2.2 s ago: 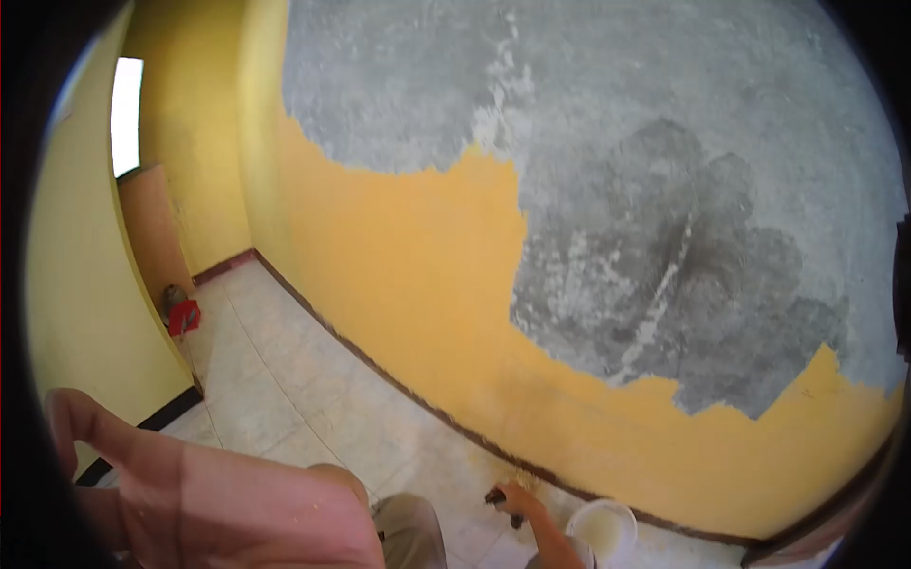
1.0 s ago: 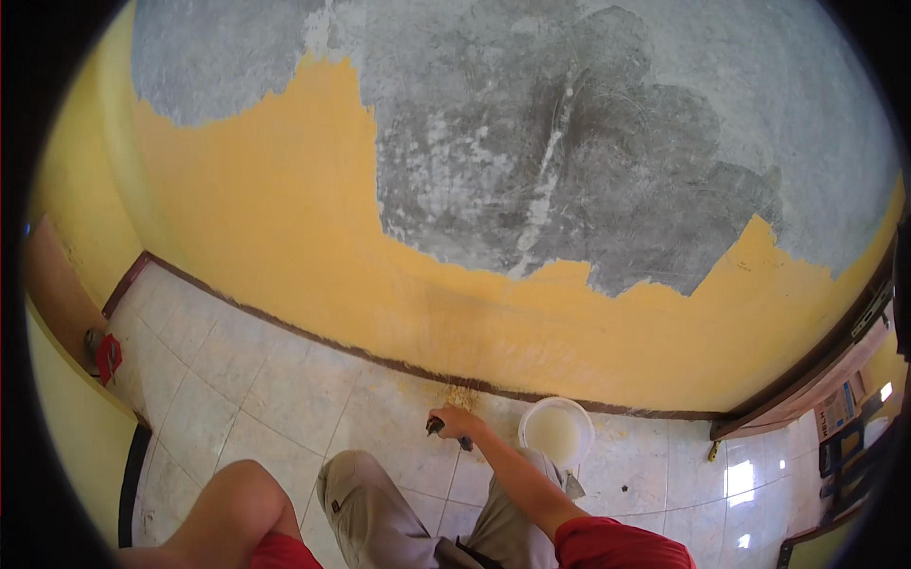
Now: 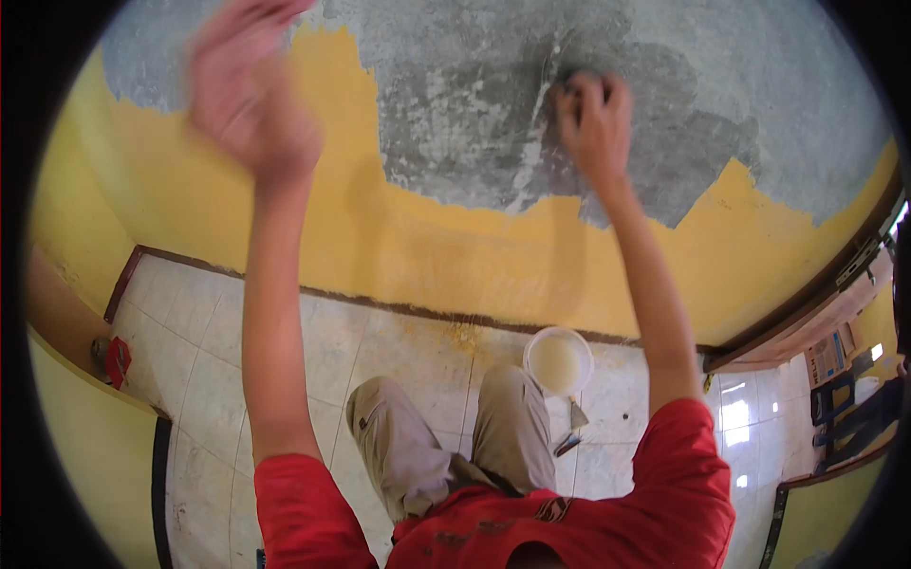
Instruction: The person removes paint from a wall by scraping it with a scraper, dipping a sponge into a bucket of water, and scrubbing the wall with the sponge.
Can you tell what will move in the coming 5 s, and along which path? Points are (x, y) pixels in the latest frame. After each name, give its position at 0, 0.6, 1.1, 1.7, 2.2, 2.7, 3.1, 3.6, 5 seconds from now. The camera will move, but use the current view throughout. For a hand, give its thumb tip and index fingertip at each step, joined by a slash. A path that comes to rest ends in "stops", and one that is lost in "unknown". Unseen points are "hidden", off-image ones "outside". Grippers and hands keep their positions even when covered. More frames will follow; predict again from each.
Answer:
dark scrubbing sponge: (584, 85) (584, 63) (589, 52) (664, 160) (719, 194) (718, 216) (717, 232) (656, 216) (594, 468)
left hand: (261, 55)/(258, 8) (426, 76)/(438, 41) (434, 78)/(440, 41) (436, 81)/(438, 36) (402, 26)/(414, 7) (425, 18)/(410, 5) (421, 15)/(402, 1) (422, 18)/(403, 4) (472, 35)/(442, 11)
right hand: (570, 95)/(577, 81) (587, 71)/(591, 54) (579, 69)/(571, 43) (659, 172)/(662, 151) (737, 156)/(753, 154) (757, 186)/(769, 188) (708, 222)/(715, 224) (607, 221)/(625, 208) (596, 459)/(604, 464)

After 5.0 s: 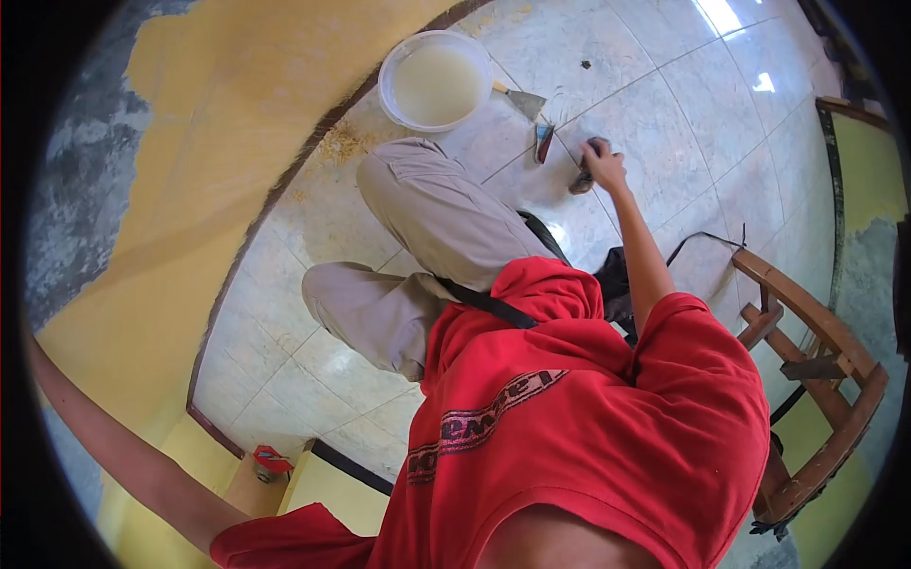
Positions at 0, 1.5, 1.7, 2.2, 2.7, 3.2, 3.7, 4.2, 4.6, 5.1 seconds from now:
dark scrubbing sponge: (591, 164) (562, 174) stops
metal scraper with wooden handle: (520, 98) (256, 126) (226, 25) (197, 1) (146, 44) (193, 70) outside (481, 110) outside outside
right hand: (586, 148)/(602, 146) (256, 150)/(276, 145) (197, 58)/(236, 82) (169, 32)/(211, 44) (132, 81)/(176, 73) (177, 108)/(219, 101) (223, 0)/outside (474, 122)/(496, 124) (225, 1)/outside outside

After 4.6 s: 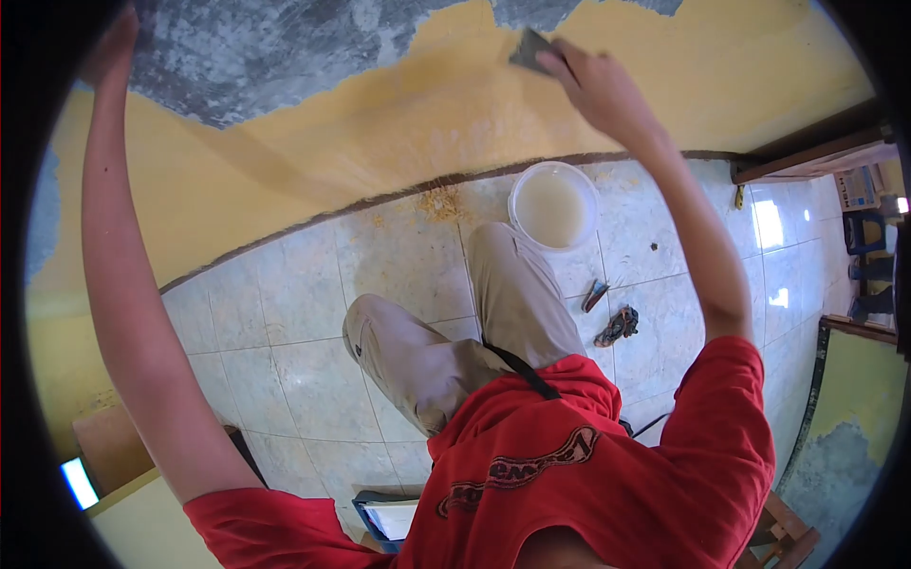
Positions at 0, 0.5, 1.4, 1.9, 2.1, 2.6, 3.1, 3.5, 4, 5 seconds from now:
metal scraper with wooden handle: (541, 55) (538, 27) (517, 26) (517, 30) (515, 26) (514, 17) (508, 23) (511, 38) (495, 23) (537, 29)
right hand: (547, 63)/(563, 70) (545, 21)/(571, 37) (525, 22)/(552, 38) (521, 22)/(543, 35) (532, 26)/(554, 33) (526, 25)/(552, 35) (519, 28)/(538, 36) (508, 37)/(534, 47) (498, 17)/(508, 50) (537, 28)/(569, 46)

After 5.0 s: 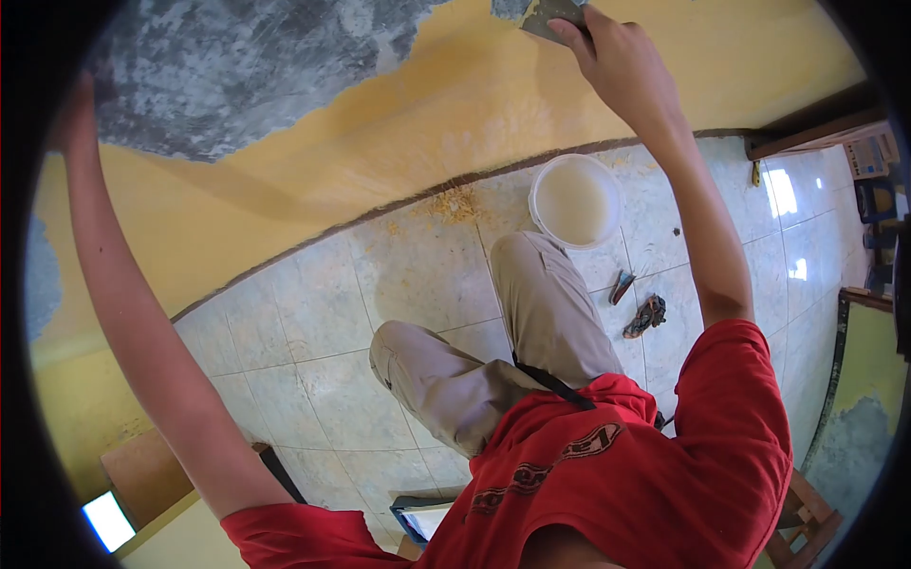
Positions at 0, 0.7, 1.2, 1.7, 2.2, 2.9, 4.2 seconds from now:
metal scraper with wooden handle: (557, 20) (542, 23) (539, 13) (529, 17) (518, 14) (497, 127) (439, 234)
right hand: (558, 19)/(592, 37) (548, 15)/(581, 27) (532, 17)/(575, 30) (516, 18)/(562, 32) (507, 21)/(557, 38) (495, 123)/(500, 146) (440, 238)/(451, 231)

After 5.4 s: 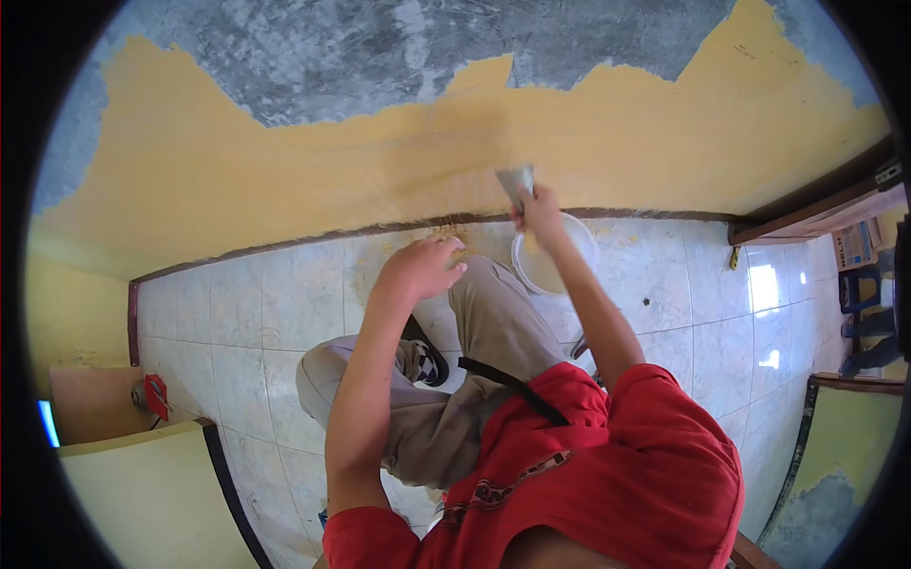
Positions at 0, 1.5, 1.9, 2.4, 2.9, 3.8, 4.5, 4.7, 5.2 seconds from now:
metal scraper with wooden handle: (520, 189) (571, 83) (564, 74) (549, 69) (546, 72) (405, 165) (416, 206) (393, 210) (377, 194)
left hand: (461, 268)/(454, 247) (549, 93)/(565, 92) (547, 90)/(562, 88) (537, 88)/(552, 86) (535, 87)/(555, 83) (395, 166)/(407, 176) (411, 202)/(416, 210) (383, 195)/(395, 195) (382, 194)/(352, 180)
right hand: (521, 182)/(519, 198) (574, 90)/(594, 96) (569, 85)/(594, 91) (561, 88)/(579, 95) (557, 87)/(574, 93) (408, 211)/(421, 157) (418, 223)/(446, 174) (438, 216)/(460, 196) (438, 198)/(450, 171)

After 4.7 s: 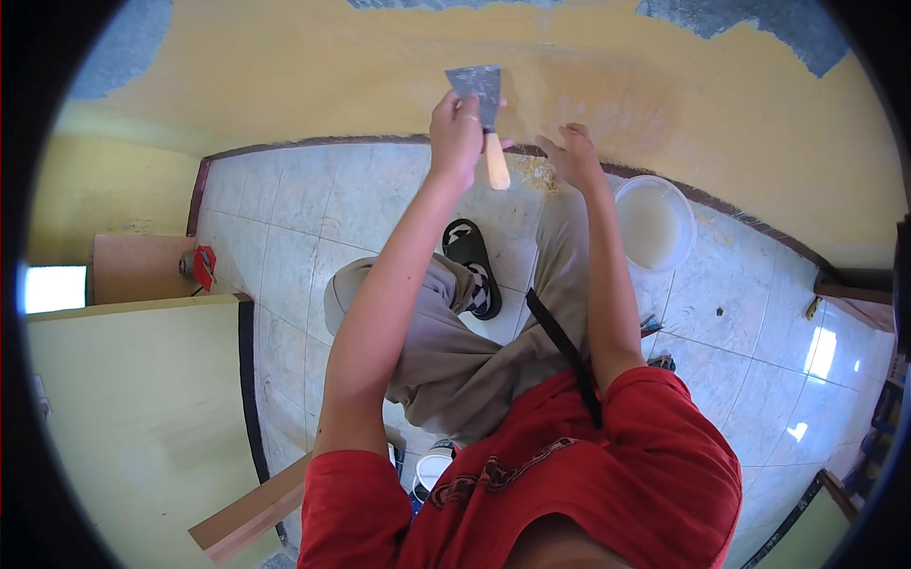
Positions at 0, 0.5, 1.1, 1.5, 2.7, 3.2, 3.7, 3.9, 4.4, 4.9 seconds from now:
metal scraper with wooden handle: (483, 111) (469, 91) (502, 111) (489, 79) hidden hidden hidden (583, 167) (675, 151) (740, 42)
left hand: (474, 92)/(489, 97) (473, 90)/(444, 72) (504, 118)/(485, 111) (496, 112)/(477, 104) (463, 131)/(441, 121) (485, 135)/(463, 124) (487, 136)/(466, 124) (486, 139)/(467, 129) (547, 158)/(542, 135) (540, 161)/(536, 139)
right hand: (534, 138)/(563, 126) (538, 115)/(558, 92) (529, 107)/(539, 87) (559, 143)/(564, 141) (528, 158)/(539, 156) (574, 155)/(578, 154) (577, 156)/(586, 159) (608, 179)/(605, 194) (669, 183)/(669, 177) (748, 70)/(739, 95)

